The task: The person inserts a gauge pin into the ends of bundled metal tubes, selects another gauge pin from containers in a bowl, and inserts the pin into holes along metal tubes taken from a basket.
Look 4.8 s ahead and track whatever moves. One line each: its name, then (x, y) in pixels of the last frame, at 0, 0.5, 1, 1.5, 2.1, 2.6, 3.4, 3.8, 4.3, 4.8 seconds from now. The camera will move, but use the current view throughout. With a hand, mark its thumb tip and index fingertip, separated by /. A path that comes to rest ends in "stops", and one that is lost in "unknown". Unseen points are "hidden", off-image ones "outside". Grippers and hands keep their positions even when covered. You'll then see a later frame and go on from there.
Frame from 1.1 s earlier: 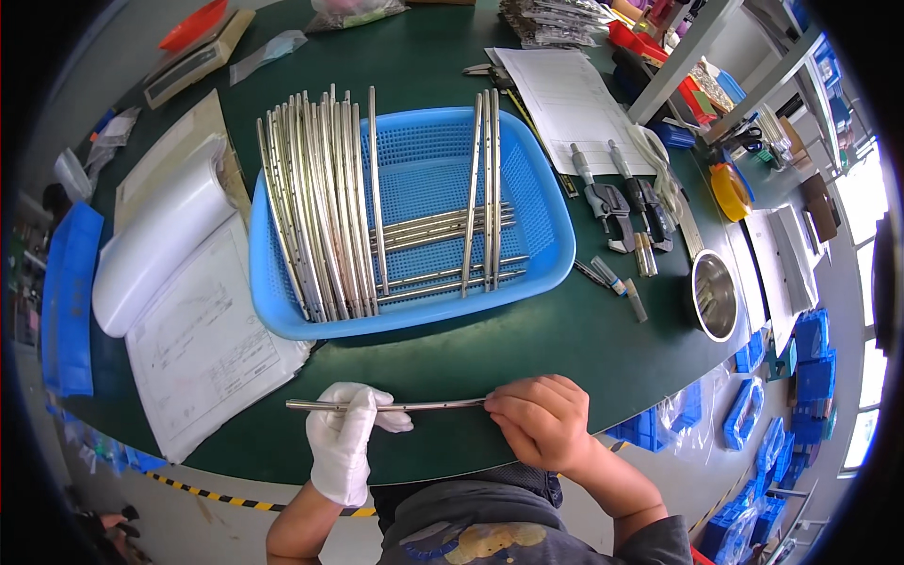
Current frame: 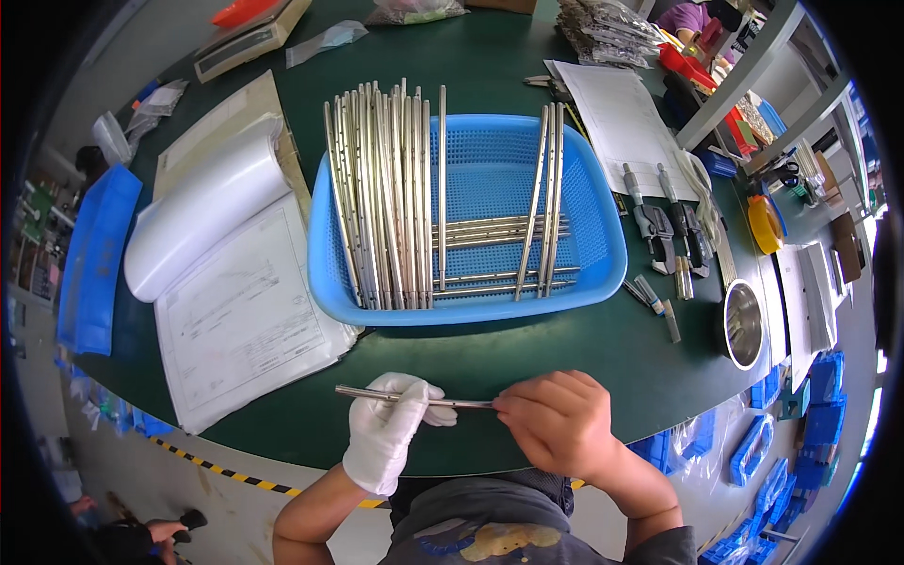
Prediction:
long metal tube with holes: (459, 404) (460, 402) (459, 401) (470, 397) (468, 396) (474, 396) (477, 398) (472, 397) (475, 388) (554, 160)
thin gauge pin: (496, 404) (488, 404) (459, 403) (475, 400) (454, 396) (440, 397) (436, 394) (423, 394) (425, 395) (683, 255)
left hand: (419, 389)/(431, 395) (423, 386)/(435, 392) (422, 385)/(437, 387) (382, 368)/(431, 383) (390, 371)/(433, 383) (400, 371)/(440, 385) (405, 374)/(441, 387) (400, 373)/(434, 388) (388, 364)/(421, 375) (383, 33)/(417, 92)
right hand: (515, 412)/(508, 404) (504, 408)/(502, 402) (478, 411)/(473, 403) (488, 403)/(485, 400) (470, 403)/(468, 393) (458, 405)/(459, 398) (448, 398)/(448, 389) (447, 401)/(440, 396) (443, 405)/(445, 395) (695, 265)/(695, 260)

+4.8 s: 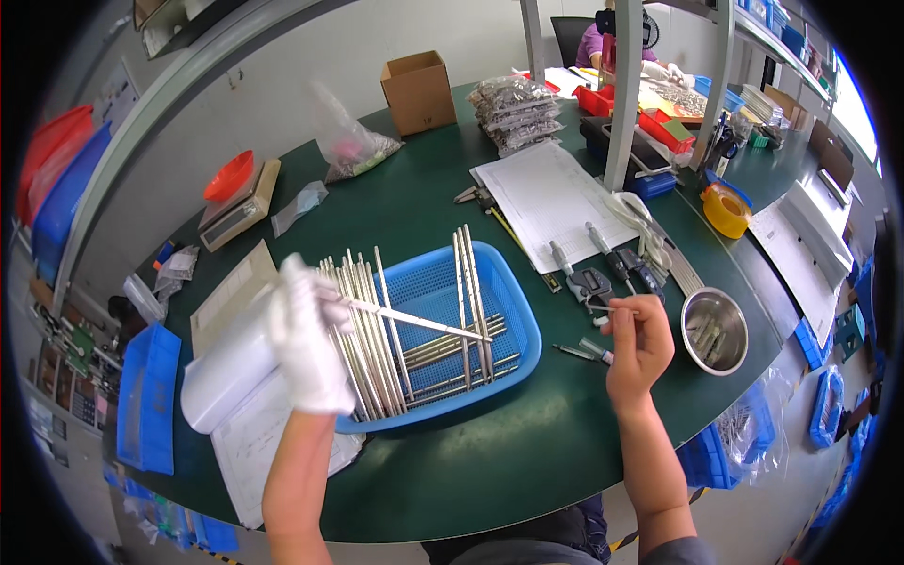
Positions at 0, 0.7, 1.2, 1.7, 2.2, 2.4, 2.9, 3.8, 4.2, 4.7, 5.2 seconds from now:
long metal tube with holes: (395, 315) (483, 299) stops
long metal tube with holes: (393, 322) (393, 322) (384, 329) (307, 370) (440, 486) (441, 491) (441, 492) (440, 490) (446, 493) stops
thin gauge pin: (600, 308) (572, 321) (544, 328) (540, 355) (506, 462) (496, 470) (497, 470) (493, 466) (450, 488) (445, 490) (435, 491)
left hand: (285, 262)/(324, 285) (418, 250)/(398, 267) (381, 296)/(377, 296) (254, 323)/(281, 343) (386, 487)/(403, 491) (391, 491)/(407, 496) (395, 492)/(408, 495) (373, 492)/(407, 494) (362, 491)/(421, 497) (370, 491)/(426, 492) (385, 491)/(432, 490)
right hand: (617, 311)/(614, 307) (587, 321)/(587, 317) (556, 326)/(555, 323) (567, 342)/(562, 336) (519, 462)/(516, 459) (510, 468)/(505, 465) (512, 471)/(505, 467) (505, 467)/(500, 464) (463, 489)/(452, 483) (459, 496)/(448, 486) (448, 494)/(439, 487)

